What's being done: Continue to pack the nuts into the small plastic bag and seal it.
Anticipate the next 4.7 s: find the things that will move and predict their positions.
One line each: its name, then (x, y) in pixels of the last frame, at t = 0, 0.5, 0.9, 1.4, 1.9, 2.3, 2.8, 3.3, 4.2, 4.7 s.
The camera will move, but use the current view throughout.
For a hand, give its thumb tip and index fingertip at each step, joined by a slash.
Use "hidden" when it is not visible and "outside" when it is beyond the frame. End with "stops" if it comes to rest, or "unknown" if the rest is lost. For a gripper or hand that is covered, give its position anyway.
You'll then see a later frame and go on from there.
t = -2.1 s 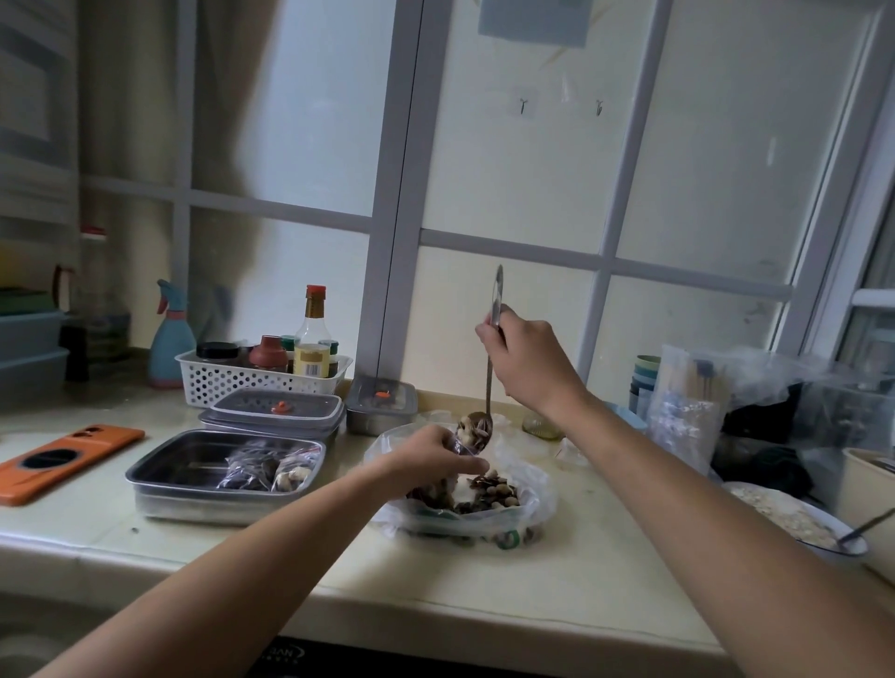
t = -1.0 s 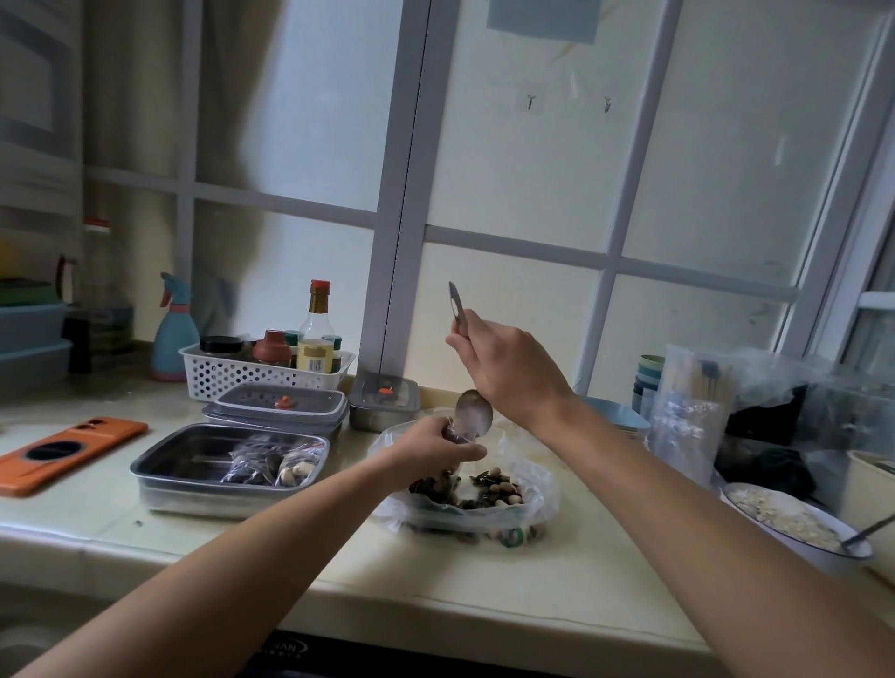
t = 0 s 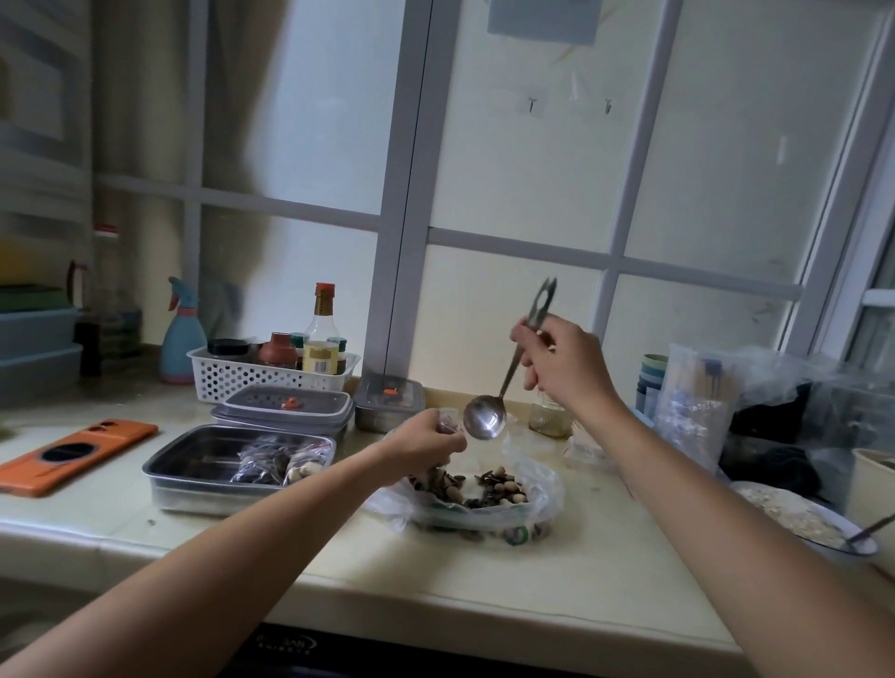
long metal spoon: (516, 362) (523, 421) (547, 434) (559, 437) (541, 437) (536, 435) (558, 407) (512, 372) (482, 362) (480, 371)
small clear zip bag: (436, 464) (443, 446) (491, 449) (497, 458) (472, 426) (447, 448) (425, 471) (451, 462) stops
left hand: (463, 447)/(452, 449) (465, 426)/(456, 433) (524, 436)/(519, 438) (515, 450)/(514, 461) (496, 405)/(478, 403) (471, 426)/(466, 425) (462, 467)/(436, 455) (472, 460)/(454, 451) (485, 449)/(461, 445) (481, 452)/(461, 438)
right hand: (518, 328)/(516, 336) (537, 372)/(538, 399) (555, 392)/(558, 422) (556, 401)/(559, 426) (550, 401)/(554, 430) (561, 404)/(551, 424) (592, 376)/(578, 390) (528, 324)/(522, 345) (471, 323)/(482, 326) (472, 332)/(480, 336)

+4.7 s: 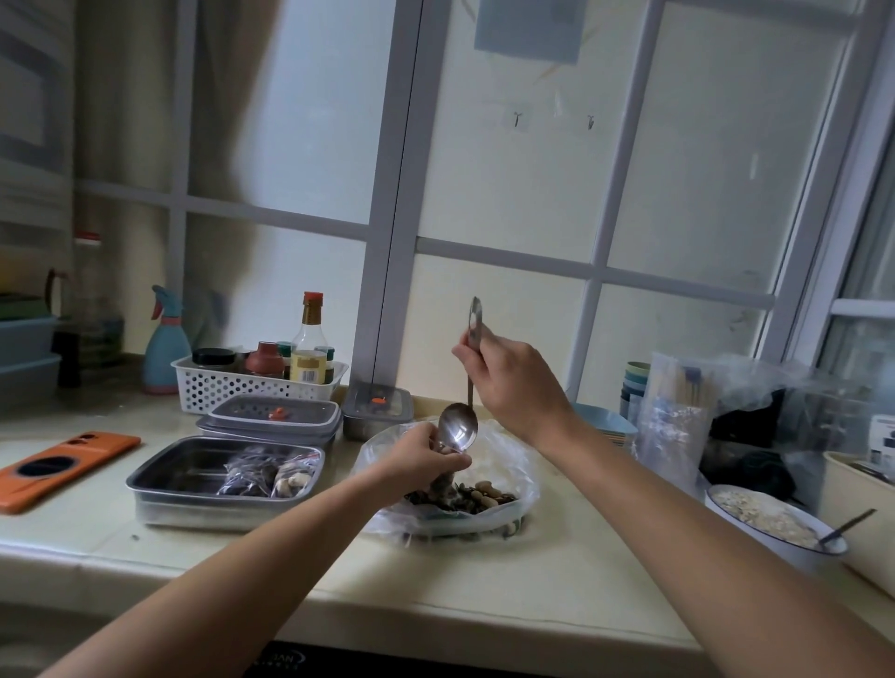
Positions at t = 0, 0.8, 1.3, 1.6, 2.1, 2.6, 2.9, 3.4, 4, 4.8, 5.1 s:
long metal spoon: (470, 382) (501, 458) (500, 451) (483, 460) stops
small clear zip bag: (442, 475) (420, 456) (423, 435) stops
left hand: (470, 460)/(450, 446) (444, 437)/(424, 430) (446, 436)/(440, 426) (441, 436)/(436, 425) (429, 427)/(410, 415) (433, 416)/(431, 416) (431, 421)/(434, 418) (420, 408)/(432, 413) (430, 413)/(435, 410) stops
right hand: (461, 342)/(469, 346) (531, 424)/(524, 450) (514, 431)/(521, 473) (491, 431)/(500, 442) (428, 427)/(429, 424) (425, 412)/(428, 412) (431, 416)/(439, 414) (437, 413)/(441, 414) (438, 407)/(446, 415) (435, 410)/(437, 414) (437, 410)/(438, 414)

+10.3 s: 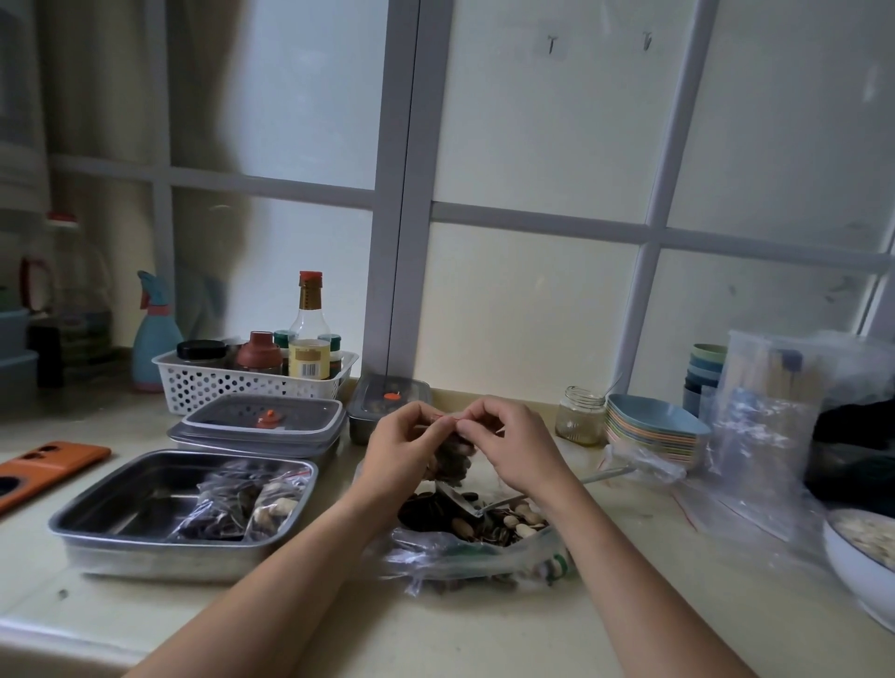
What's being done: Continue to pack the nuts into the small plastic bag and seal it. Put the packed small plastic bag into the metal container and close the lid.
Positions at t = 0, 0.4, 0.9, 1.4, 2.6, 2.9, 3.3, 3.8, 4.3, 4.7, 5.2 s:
small clear zip bag: (450, 454) (451, 454) (446, 451) (456, 438) (208, 452) (163, 490) (170, 481) (162, 499) stops
small clear zip bag: hidden hidden hidden hidden hidden hidden hidden hidden hidden (461, 482) (462, 431)
left hand: (450, 420)/(451, 432) (455, 422)/(458, 429) (445, 421)/(452, 429) (472, 450)/(455, 394) (153, 427)/(157, 442) (144, 450)/(157, 451) (150, 451)/(164, 454) (349, 436)/(372, 440) (413, 461)/(420, 465) (415, 461)/(421, 469) (443, 419)/(431, 393)
right hand: (459, 421)/(458, 427) (463, 419)/(463, 428) (463, 418)/(470, 432) (475, 410)/(479, 406) (179, 478)/(253, 480) (158, 521)/(171, 480) (182, 500)/(197, 484) (447, 413)/(433, 416) (485, 454)/(469, 456) (442, 461)/(445, 456) (482, 408)/(489, 409)

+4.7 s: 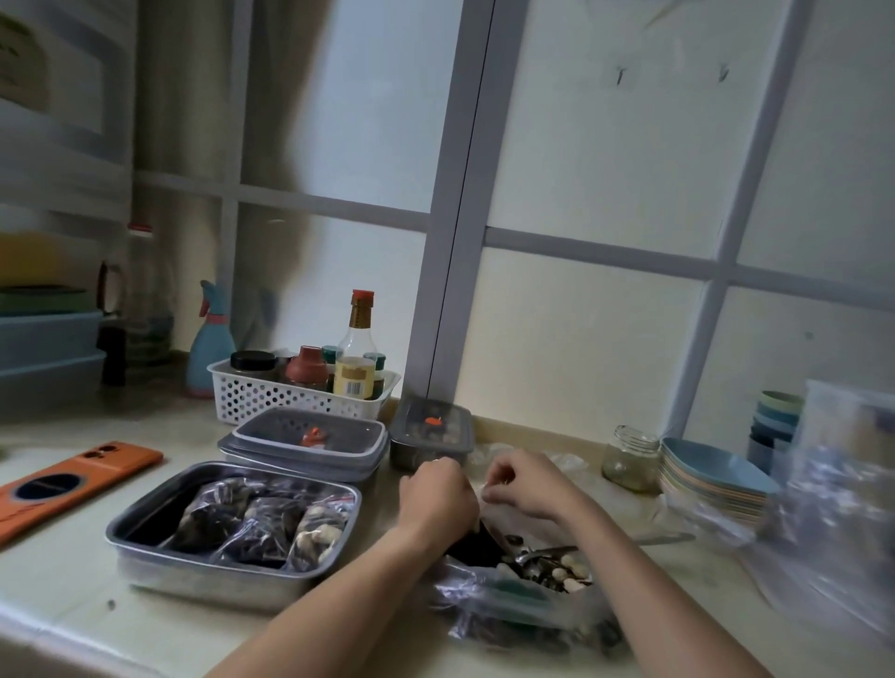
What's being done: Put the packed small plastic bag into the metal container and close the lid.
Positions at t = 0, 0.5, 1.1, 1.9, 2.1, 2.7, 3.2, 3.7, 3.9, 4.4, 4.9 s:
long metal spoon: (571, 549) (571, 549) (571, 549) (571, 549) (571, 549) (571, 549) (571, 549) (571, 549) (571, 549) (597, 545) (613, 494)
small clear zip bag: (503, 521) (510, 468) (514, 475) (507, 469) (504, 464) (507, 451) (503, 474) (500, 465) (488, 459) (504, 498) (473, 546)
left hand: (457, 495)/(462, 503) (491, 453)/(480, 425) (519, 469)/(523, 460) (492, 451)/(495, 408) (496, 447)/(496, 407) (523, 472)/(503, 406) (528, 473)/(511, 458) (524, 456)/(506, 468) (515, 454)/(505, 458) (513, 516)/(505, 517) (477, 574)/(494, 544)
right hand: (483, 496)/(487, 491) (531, 445)/(539, 447) (537, 441)/(542, 453) (516, 457)/(523, 445) (509, 453)/(513, 453) (517, 448)/(524, 449) (503, 457)/(504, 461) (517, 439)/(497, 454) (599, 445)/(592, 450) (637, 519)/(635, 526) (614, 424)/(602, 460)

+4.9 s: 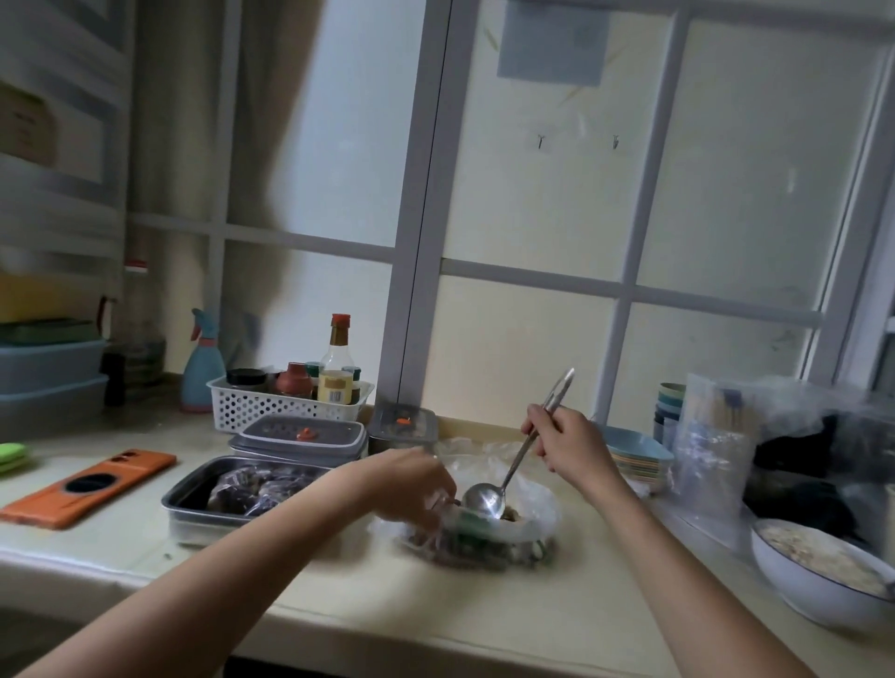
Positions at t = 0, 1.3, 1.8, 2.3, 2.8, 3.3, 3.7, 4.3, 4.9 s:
long metal spoon: (524, 447) (538, 469) (553, 456) (549, 452) (528, 420) (510, 410) (498, 404) (498, 391) (493, 395)
small clear zip bag: (436, 500) hidden (457, 490) (466, 497) (465, 510) stops
left hand: (439, 518)/(452, 500) (422, 506)/(412, 506) (456, 500)/(458, 471) (483, 518)/(474, 508) (507, 510)/(468, 500) (500, 502)/(473, 494) (505, 487)/(486, 486) stops
right hand: (533, 406)/(526, 433) (556, 431)/(543, 456) (576, 416)/(561, 441) (574, 415)/(559, 439) (540, 369)/(533, 399) (511, 369)/(511, 398) (490, 365)/(492, 385) (487, 355)/(489, 372) (481, 357)/(484, 372)

